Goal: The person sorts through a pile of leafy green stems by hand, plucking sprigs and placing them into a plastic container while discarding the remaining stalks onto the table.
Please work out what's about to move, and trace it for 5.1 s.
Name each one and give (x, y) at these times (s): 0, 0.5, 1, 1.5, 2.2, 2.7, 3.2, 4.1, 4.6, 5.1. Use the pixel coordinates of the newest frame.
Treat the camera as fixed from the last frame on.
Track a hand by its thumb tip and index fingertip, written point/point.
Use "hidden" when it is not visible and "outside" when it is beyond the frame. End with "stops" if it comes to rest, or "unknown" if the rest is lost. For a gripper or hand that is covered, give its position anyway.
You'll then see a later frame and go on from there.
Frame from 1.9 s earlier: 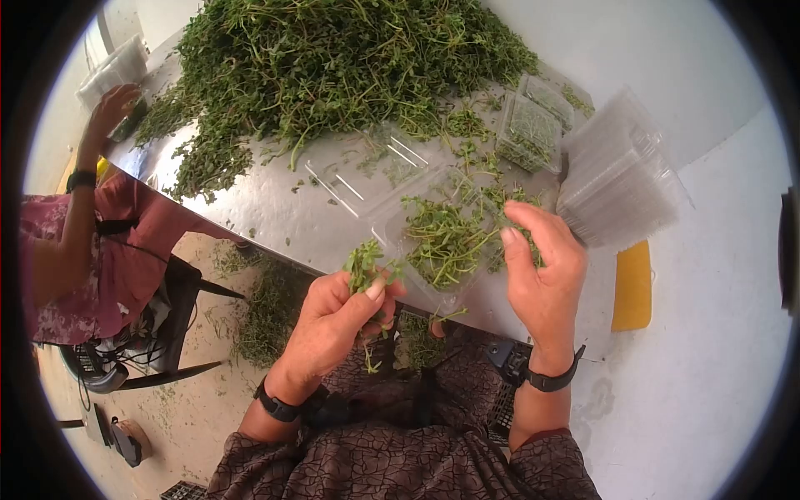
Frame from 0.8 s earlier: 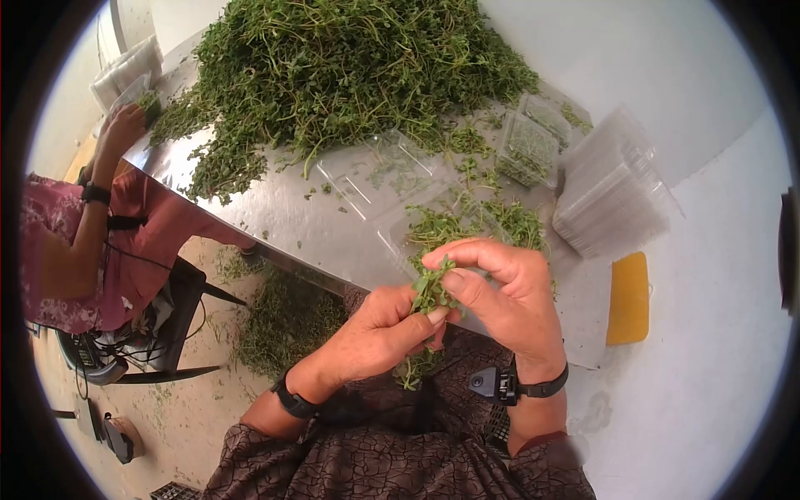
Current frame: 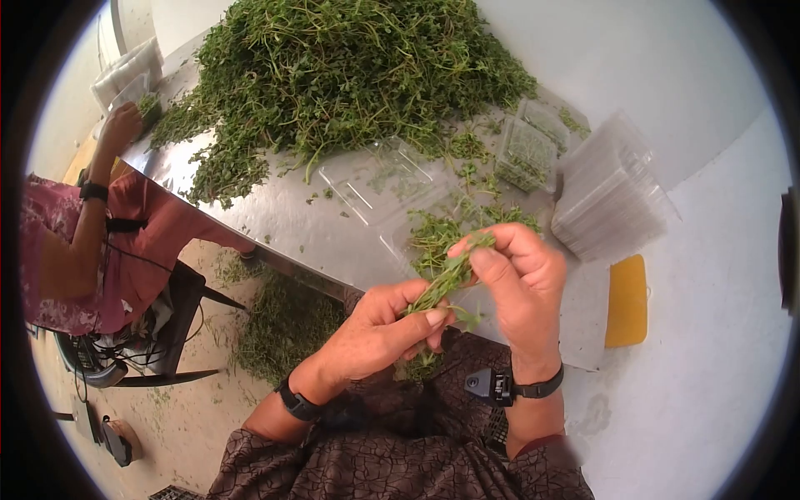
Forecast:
small bunch of leafy green stems: (446, 282) (465, 258) (480, 224) (460, 228) (446, 237) hidden hidden hidden hidden hidden
short green stalk: hidden hidden (410, 291) (374, 278) (375, 276) (380, 281) (364, 271) (422, 299) (449, 264) hidden
left hand: (441, 310)/(451, 319) (436, 293)/(456, 308) (420, 290)/(437, 307) (383, 273)/(402, 293) (385, 274)/(402, 288) (389, 275)/(405, 291) (365, 256)/(391, 276) (386, 257)/(437, 266) (442, 264)/(455, 238) (454, 316)/(447, 258)
right hand: (472, 250)/(464, 250) (514, 212)/(496, 220) (534, 192)/(517, 195) (482, 201)/(476, 206) (468, 229)/(475, 199) (429, 258)/(434, 232) (434, 265)/(426, 242) (435, 332)/(449, 304) (474, 278)/(484, 283) (532, 255)/(549, 259)

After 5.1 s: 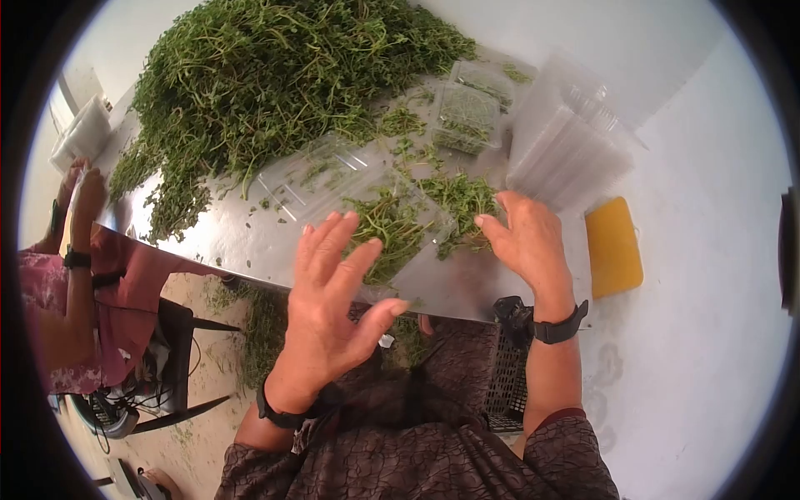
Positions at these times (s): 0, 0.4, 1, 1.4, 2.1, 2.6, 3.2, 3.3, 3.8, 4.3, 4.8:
bunch of leafy green sprigs: (478, 206) (479, 206) (499, 189) (505, 179) (368, 283) (377, 297) (363, 285) (364, 289) (408, 317) (343, 326) (325, 324)
left hand: (396, 302)/(373, 243) (375, 298)/(380, 276) (352, 288)/(357, 265) (366, 302)/(367, 257) (384, 302)/(407, 265) (373, 292)/(407, 278) (377, 286)/(399, 282) (379, 289)/(401, 288) (417, 331)/(433, 322) (351, 318)/(373, 319) (332, 314)/(352, 314)
right hand: (483, 219)/(505, 220) (489, 224)/(502, 223) (515, 193)/(514, 198) (516, 191)/(508, 193) (389, 313)/(395, 298) (418, 312)/(422, 285) (406, 296)/(404, 280) (407, 301)/(406, 282) (428, 301)/(426, 288) (457, 221)/(451, 207) (425, 236)/(425, 237)

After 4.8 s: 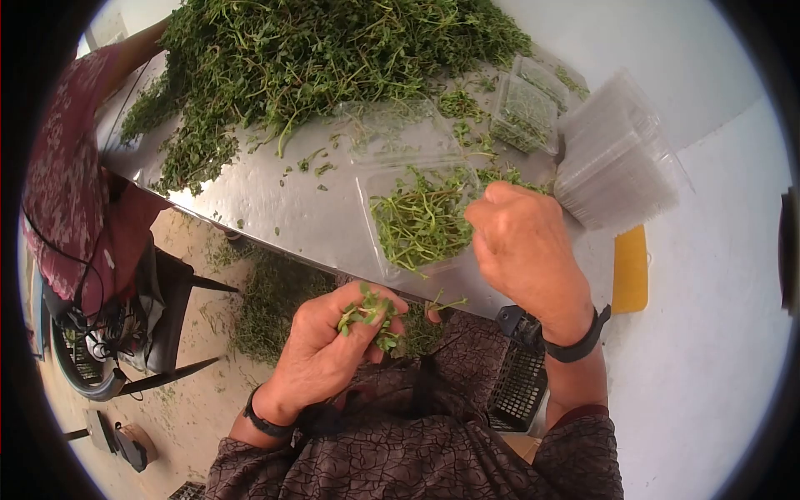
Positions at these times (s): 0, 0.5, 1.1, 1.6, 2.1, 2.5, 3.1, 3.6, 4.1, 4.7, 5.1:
bunch of leafy green sprigs: (372, 316) (367, 313) (360, 312) (355, 311) (357, 309) (368, 303) (373, 296) stops
left hand: (383, 306)/(401, 307) (376, 303)/(394, 304) (371, 298)/(390, 303) (366, 297)/(386, 298) (364, 301)/(387, 292) (378, 296)/(396, 275) (369, 292)/(397, 257) (377, 291)/(398, 264) (378, 289)/(402, 262) stops
right hand: (487, 232)/(487, 234) (468, 228)/(463, 225) (458, 259)/(466, 245) (433, 288)/(439, 254) (448, 244)/(440, 232) (432, 256)/(425, 244) (452, 241)/(457, 218) (446, 259)/(450, 230) (427, 247)/(430, 240) (430, 245)/(429, 240) (423, 250)/(428, 246)

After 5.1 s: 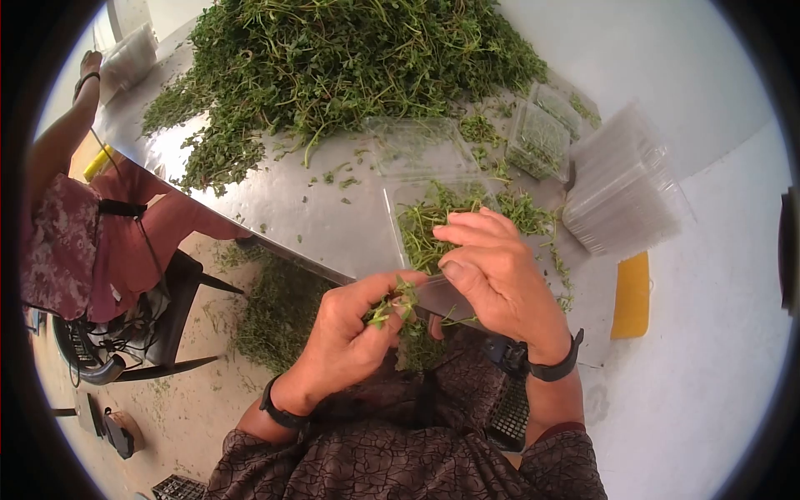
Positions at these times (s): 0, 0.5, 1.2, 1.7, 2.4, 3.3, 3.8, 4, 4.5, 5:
bunch of leafy green sprigs: (395, 306) (409, 336) (451, 365) (450, 369) (435, 343) (420, 365) (403, 358) (398, 352) (399, 340) (403, 342)
long branched green sprig: hidden hidden (459, 337) (456, 344) (481, 285) (467, 305) (509, 228) (488, 207) (438, 205) hidden
left hand: (396, 302)/(423, 280) (421, 340)/(453, 330) (459, 370)/(477, 365) (448, 361)/(463, 368) (438, 325)/(454, 341) (418, 314)/(451, 335) (407, 310)/(432, 332) (403, 307)/(425, 326) (405, 296)/(427, 316) (410, 298)/(429, 318)
right hand: (442, 268)/(445, 265) (447, 338)/(451, 278) (467, 340)/(463, 334) (454, 354)/(451, 326) (518, 268)/(511, 258) (499, 296)/(496, 286) (545, 221)/(538, 211) (519, 196)/(511, 188) (462, 195)/(451, 191) (446, 213)/(447, 194)

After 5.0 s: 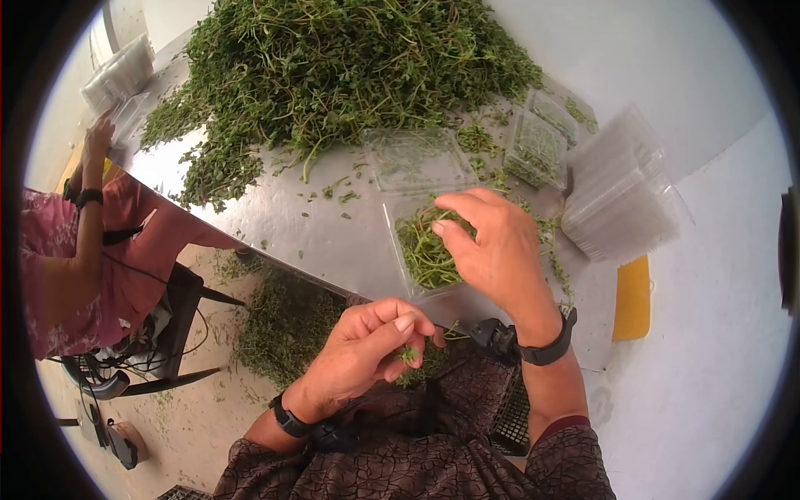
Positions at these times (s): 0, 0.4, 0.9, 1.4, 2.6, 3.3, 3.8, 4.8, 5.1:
open clear plastic clamshell container: (428, 210) (428, 210) (427, 208) (427, 209) (444, 206) (427, 206) (418, 208) (438, 216) (435, 218)
clump of short leafy sprigs: hidden (524, 224) (524, 224) (524, 224) (524, 224) (524, 224) (524, 224) (559, 208) (519, 218)
left hand: (413, 313)/(432, 331) (407, 321)/(427, 333) (411, 316)/(429, 331) (410, 320)/(428, 332) (450, 274)/(472, 250) (399, 282)/(404, 274) (389, 282)/(398, 274) (406, 295)/(420, 284) (404, 300)/(419, 284)
right hand: (446, 227)/(447, 207) (460, 239)/(459, 212) (447, 262)/(438, 248) (420, 262)/(414, 235) (561, 298)/(566, 284) (566, 290)/(570, 280) (538, 237)/(534, 211) (553, 215)/(551, 202) (512, 232)/(509, 218)

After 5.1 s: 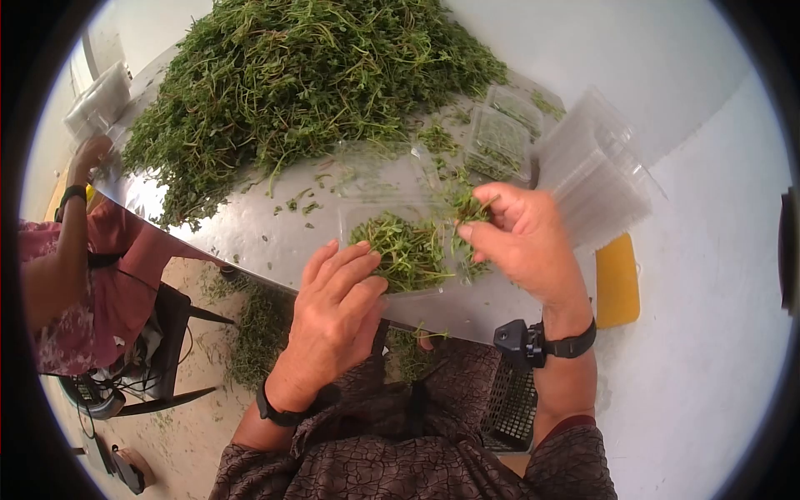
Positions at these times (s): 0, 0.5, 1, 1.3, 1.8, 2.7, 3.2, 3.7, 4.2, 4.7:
clump of short leafy sprigs: (469, 210) (422, 254) (392, 292) (388, 301) (394, 301) (354, 312) (316, 305) (313, 308) (305, 312) (365, 335)
small leafy green sprig: hidden hidden hidden hidden (409, 287) (485, 239) (468, 224) hidden hidden hidden
left hand: (367, 302)/(378, 284) (380, 305)/(376, 229) (373, 279)/(399, 246) (357, 280)/(404, 252) (335, 293)/(376, 280) (323, 280)/(349, 294) (284, 274)/(305, 284) (279, 278)/(306, 289) (274, 285)/(304, 289) (365, 331)/(390, 334)
right hand: (464, 225)/(461, 212) (421, 278)/(414, 257) (396, 321)/(393, 287) (407, 312)/(395, 286) (419, 303)/(406, 280) (495, 249)/(479, 226) (473, 231)/(467, 216) (459, 239)/(460, 210) (425, 263)/(426, 240) (400, 327)/(394, 289)

